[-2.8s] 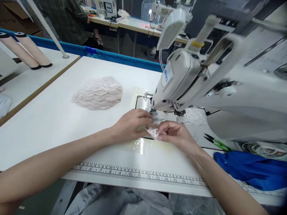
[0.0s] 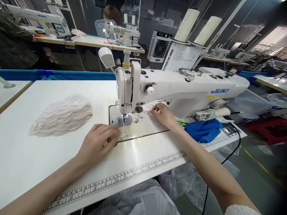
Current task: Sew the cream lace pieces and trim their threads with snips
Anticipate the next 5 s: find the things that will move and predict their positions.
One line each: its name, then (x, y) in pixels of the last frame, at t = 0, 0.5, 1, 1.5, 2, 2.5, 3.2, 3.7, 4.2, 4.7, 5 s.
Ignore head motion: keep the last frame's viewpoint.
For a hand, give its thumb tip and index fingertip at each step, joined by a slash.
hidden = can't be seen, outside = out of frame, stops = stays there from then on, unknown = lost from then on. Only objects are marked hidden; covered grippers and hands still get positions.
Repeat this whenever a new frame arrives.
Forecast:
cream lace piece: (150, 107) (140, 122) (122, 142) (123, 152) (126, 151) (125, 149) (126, 148) (125, 156) (130, 146) (132, 139) (132, 138)
left hand: (117, 136)/(120, 135) (118, 138)/(122, 131) (120, 139)/(121, 130) (120, 138)/(122, 128) (120, 137)/(120, 131) (121, 133)/(119, 136) (121, 136)/(123, 136) (122, 144)/(125, 146) (122, 134)/(124, 128) (127, 136)/(128, 129) (128, 136)/(127, 127)
right hand: (152, 110)/(153, 112) (140, 127)/(137, 129) (117, 163)/(118, 165) (123, 140)/(126, 138) (138, 119)/(142, 121) (128, 133)/(125, 134) (130, 135)/(126, 137) (131, 148)/(132, 156) (127, 129)/(129, 132) (133, 125)/(129, 123) (130, 126)/(129, 122)

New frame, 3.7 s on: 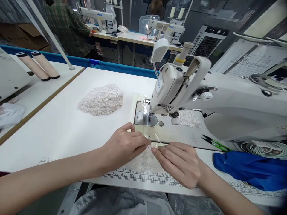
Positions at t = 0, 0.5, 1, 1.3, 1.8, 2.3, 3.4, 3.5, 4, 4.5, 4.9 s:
cream lace piece: (148, 158) (151, 148) (155, 142) (155, 140) (155, 138) (156, 136) (154, 127) (156, 127) (157, 122) (155, 123) (152, 128)
left hand: (147, 144)/(150, 147) (145, 132)/(148, 127) (150, 136)/(152, 129) (151, 137)/(151, 127) (153, 136)/(151, 126) (153, 136)/(152, 125) (145, 128)/(145, 131) (147, 126)/(146, 129) (148, 121)/(150, 124) (152, 121)/(145, 130) (145, 135)/(152, 131)
right hand: (157, 153)/(155, 161) (152, 129)/(152, 133) (159, 128)/(154, 123) (155, 128)/(154, 122) (156, 127)/(154, 120) (156, 126)/(153, 120) (160, 131)/(158, 133) (157, 134)/(155, 129) (168, 123)/(163, 127) (163, 123)/(159, 126) (160, 135)/(156, 139)

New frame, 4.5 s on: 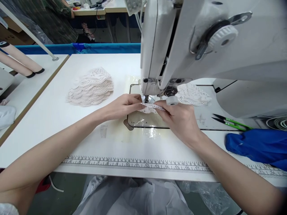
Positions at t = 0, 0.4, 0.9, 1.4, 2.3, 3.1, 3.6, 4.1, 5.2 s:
cream lace piece: (150, 107) (148, 114) (147, 113) (147, 109) (147, 105) (144, 99) (143, 98) (141, 95) (145, 115)
left hand: (146, 105)/(139, 117) (140, 122)/(148, 117) (140, 121)/(147, 116) (141, 114)/(148, 109) (142, 114)/(146, 108) (142, 116)/(145, 109) (141, 116)/(145, 110) (143, 114)/(145, 107) (139, 113)/(145, 109)
right hand: (159, 106)/(156, 110) (156, 120)/(153, 125) (155, 122)/(150, 122) (155, 114)/(150, 115) (155, 111)/(150, 109) (154, 112)/(149, 106) (162, 112)/(149, 110) (161, 110)/(149, 107) (160, 114)/(149, 114)

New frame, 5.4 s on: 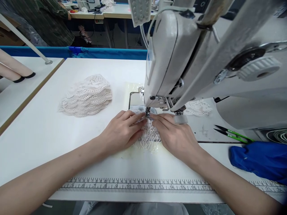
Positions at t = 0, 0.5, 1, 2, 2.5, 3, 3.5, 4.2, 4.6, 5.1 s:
cream lace piece: (148, 131) (150, 130) (150, 129) (147, 128) (147, 125) (146, 122) (147, 118) (147, 113) (144, 111) (140, 103)
left hand: (143, 129)/(147, 122) (147, 134)/(147, 121) (148, 134)/(147, 121) (139, 136)/(147, 128) (140, 133)/(147, 125) (138, 129)/(146, 122) (142, 129)/(148, 122) (146, 133)/(148, 122) (145, 135)/(146, 122) (146, 131)/(145, 115)
right hand: (166, 125)/(153, 124) (164, 123)/(153, 116) (164, 124)/(151, 116) (157, 133)/(149, 133) (155, 130)/(149, 130) (155, 129)/(149, 127) (156, 127)/(149, 125) (153, 126)/(150, 123) (151, 129)/(149, 125) (151, 125)/(149, 120)

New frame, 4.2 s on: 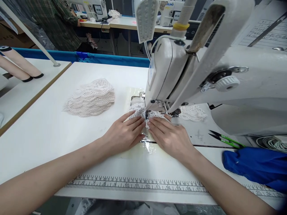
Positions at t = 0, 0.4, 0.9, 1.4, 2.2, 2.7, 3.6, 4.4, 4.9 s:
cream lace piece: (147, 116) (144, 114) (141, 106) (137, 102) (143, 153) (150, 156) (152, 156) (152, 157) (154, 159)
left hand: (146, 134)/(147, 124) (144, 136)/(146, 124) (145, 132)/(145, 117) (144, 129)/(142, 112) (136, 127)/(133, 127) (142, 132)/(144, 134) (141, 135)/(143, 137) (140, 135)/(141, 139) (140, 134)/(145, 135)
right hand: (152, 128)/(150, 125) (150, 131)/(149, 127) (150, 127)/(149, 122) (154, 128)/(151, 126) (159, 141)/(155, 150) (152, 132)/(147, 132) (152, 136)/(149, 133) (153, 138)/(150, 138) (154, 137)/(148, 139)

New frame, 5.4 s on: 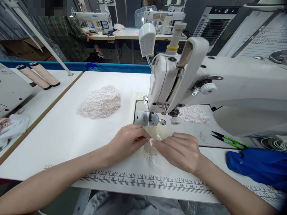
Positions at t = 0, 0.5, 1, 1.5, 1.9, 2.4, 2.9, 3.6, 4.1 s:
cream lace piece: (157, 156) (163, 155) (164, 143) (159, 140) (158, 139) (159, 138) (159, 132) (157, 120) (158, 123)
left hand: (147, 138)/(150, 141) (148, 138)/(150, 134) (148, 141)/(153, 135) (148, 137)/(151, 129) (150, 136)/(152, 126) (151, 137)/(152, 126) (152, 134)/(153, 123) (152, 122)/(153, 124) (150, 125)/(153, 127)
right hand: (158, 145)/(154, 149) (153, 130)/(150, 132) (162, 123)/(162, 121) (157, 129)/(156, 122) (158, 126)/(157, 120) (159, 126)/(158, 119) (161, 123)/(159, 117) (160, 125)/(159, 123) (158, 128)/(156, 129)

